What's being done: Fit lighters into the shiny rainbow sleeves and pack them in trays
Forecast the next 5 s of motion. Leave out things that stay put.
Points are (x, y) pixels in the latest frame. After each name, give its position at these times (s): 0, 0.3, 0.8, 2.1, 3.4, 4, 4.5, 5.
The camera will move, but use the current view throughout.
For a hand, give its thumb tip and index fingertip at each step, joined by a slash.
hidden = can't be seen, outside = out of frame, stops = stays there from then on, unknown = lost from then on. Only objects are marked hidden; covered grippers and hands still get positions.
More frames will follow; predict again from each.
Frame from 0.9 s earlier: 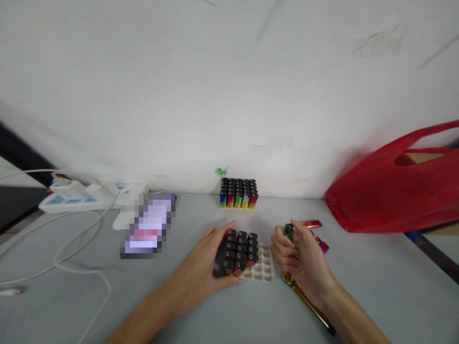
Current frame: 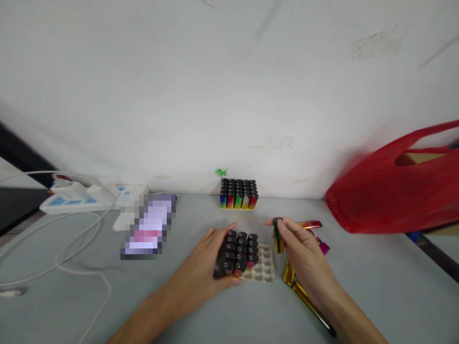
white tray of lighters: (245, 260) (245, 257) (243, 255) (245, 254) (243, 266) stops
green and gold lighter: (278, 235) (267, 246) (258, 266) (250, 266) (248, 280) stops
red and gold lighter: (310, 226) (310, 226) (310, 226) (300, 227) (272, 234) (267, 238) (263, 240) (248, 237)
left hand: (239, 278)/(239, 227) (240, 276)/(238, 226) (238, 273)/(235, 224) (237, 273)/(236, 224) (232, 287)/(237, 227) (243, 294)/(237, 225) stops
right hand: (278, 222)/(268, 222) (268, 232)/(263, 228) (259, 272)/(262, 263) (289, 226)/(294, 217) (272, 235)/(268, 224) (271, 238)/(266, 223) (272, 241)/(259, 237) (266, 245)/(246, 236)

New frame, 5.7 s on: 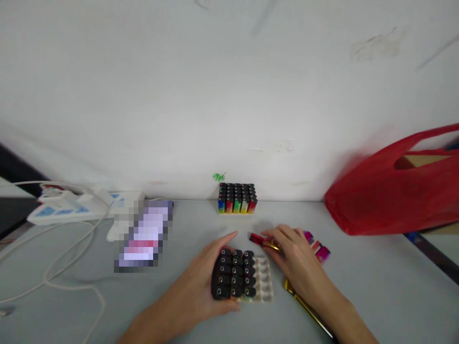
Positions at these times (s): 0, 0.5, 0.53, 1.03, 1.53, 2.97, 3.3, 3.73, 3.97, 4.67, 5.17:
green and gold lighter: (249, 293) (248, 293) (248, 293) (249, 293) (253, 305) hidden (255, 298) (250, 286) (250, 286) (247, 291) (247, 291)
red and gold lighter: (264, 242) (272, 235) (274, 235) (281, 237) (287, 247) (289, 236) (295, 236) (294, 245) (292, 245) (291, 241) (288, 243)
left hand: (234, 307)/(237, 236) (234, 307)/(238, 240) (234, 307)/(238, 240) (234, 306)/(237, 240) (233, 292)/(241, 237) (228, 287)/(239, 241) (235, 289)/(225, 226) (234, 294)/(217, 218) (235, 295)/(219, 219) (234, 302)/(226, 223) (233, 300)/(228, 226)
right hand: (264, 246)/(259, 240) (273, 240)/(267, 235) (274, 239)/(269, 234) (271, 237)/(268, 242) (288, 230)/(287, 266) (291, 225)/(279, 238) (299, 221)/(289, 240) (289, 228)/(299, 261) (287, 232)/(296, 262) (290, 225)/(294, 256) (287, 226)/(290, 257)

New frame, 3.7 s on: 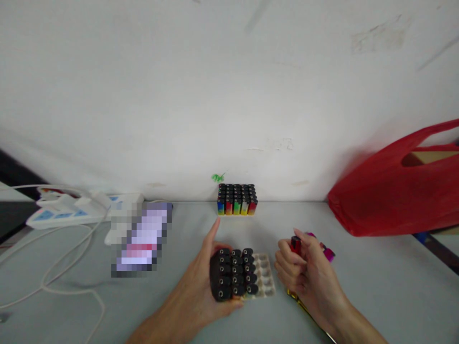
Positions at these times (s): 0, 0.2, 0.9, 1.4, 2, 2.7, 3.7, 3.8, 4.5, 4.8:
red and gold lighter: (296, 247) (295, 248) (293, 244) (290, 245) (292, 249) (273, 257) (259, 259) stops
magenta and gold lighter: (310, 237) (310, 237) (310, 237) (310, 237) (310, 237) (310, 237) (310, 237) (310, 237) (294, 240) (291, 241)
left hand: (235, 299)/(217, 220) (236, 301)/(219, 221) (235, 308)/(226, 225) (234, 306)/(228, 228) stops
right hand: (291, 230)/(302, 265) (288, 234)/(299, 265) (292, 227)/(297, 259) (288, 228)/(292, 261) (286, 235)/(295, 267) (270, 238)/(271, 254) (264, 257)/(255, 258) (267, 254)/(258, 249) (296, 242)/(294, 237) (290, 241)/(287, 228)

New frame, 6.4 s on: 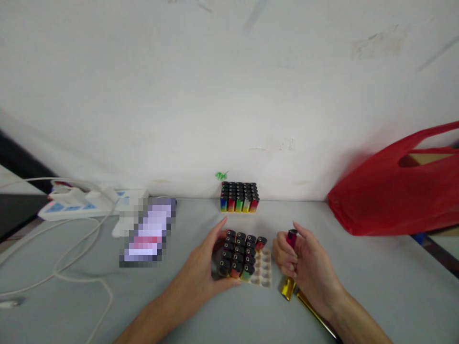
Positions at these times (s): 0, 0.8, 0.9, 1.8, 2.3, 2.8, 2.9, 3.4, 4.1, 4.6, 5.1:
magenta and gold lighter: (291, 240) (291, 241) (291, 241) (291, 243) (291, 242) (289, 242) (288, 242) (281, 248) (282, 248) (281, 245) (269, 249)
right hand: (288, 222)/(294, 254) (287, 226)/(295, 256) (287, 226)/(296, 257) (285, 233)/(296, 259) (286, 229)/(295, 257) (284, 228)/(293, 257) (284, 228)/(293, 259) (279, 231)/(279, 266) (277, 242)/(289, 262) (277, 230)/(281, 258) (268, 250)/(264, 246)

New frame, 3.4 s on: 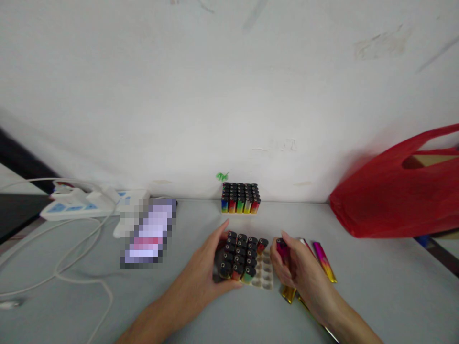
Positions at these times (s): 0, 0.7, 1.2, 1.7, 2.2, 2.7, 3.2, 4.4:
magenta and gold lighter: (283, 250) (284, 250) (283, 247) (270, 251) (264, 253) (261, 252) stops
magenta and gold lighter: (324, 262) (324, 262) (324, 262) (324, 262) (324, 262) (317, 245) (312, 239) (294, 256)
right hand: (280, 233)/(281, 268) (279, 243)/(290, 265) (279, 231)/(283, 260) (269, 252)/(265, 247) (268, 259)/(262, 251) (311, 233)/(322, 235) (308, 237)/(315, 247) (290, 238)/(298, 272)

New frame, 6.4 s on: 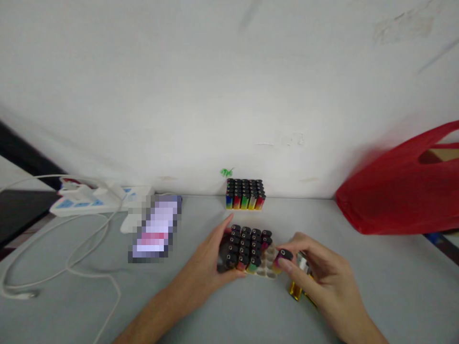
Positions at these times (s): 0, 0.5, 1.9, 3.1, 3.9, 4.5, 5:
magenta and gold lighter: (282, 258) (269, 259) (265, 258) stops
silver and gold lighter: hidden hidden (305, 243) (314, 244) (315, 243) (312, 241) (306, 255)
right hand: (280, 260)/(277, 257) (273, 266)/(264, 256) (304, 228)/(296, 238) (308, 229)/(316, 263) (309, 227)/(319, 261) (312, 225)/(308, 253) (307, 241)/(306, 245)

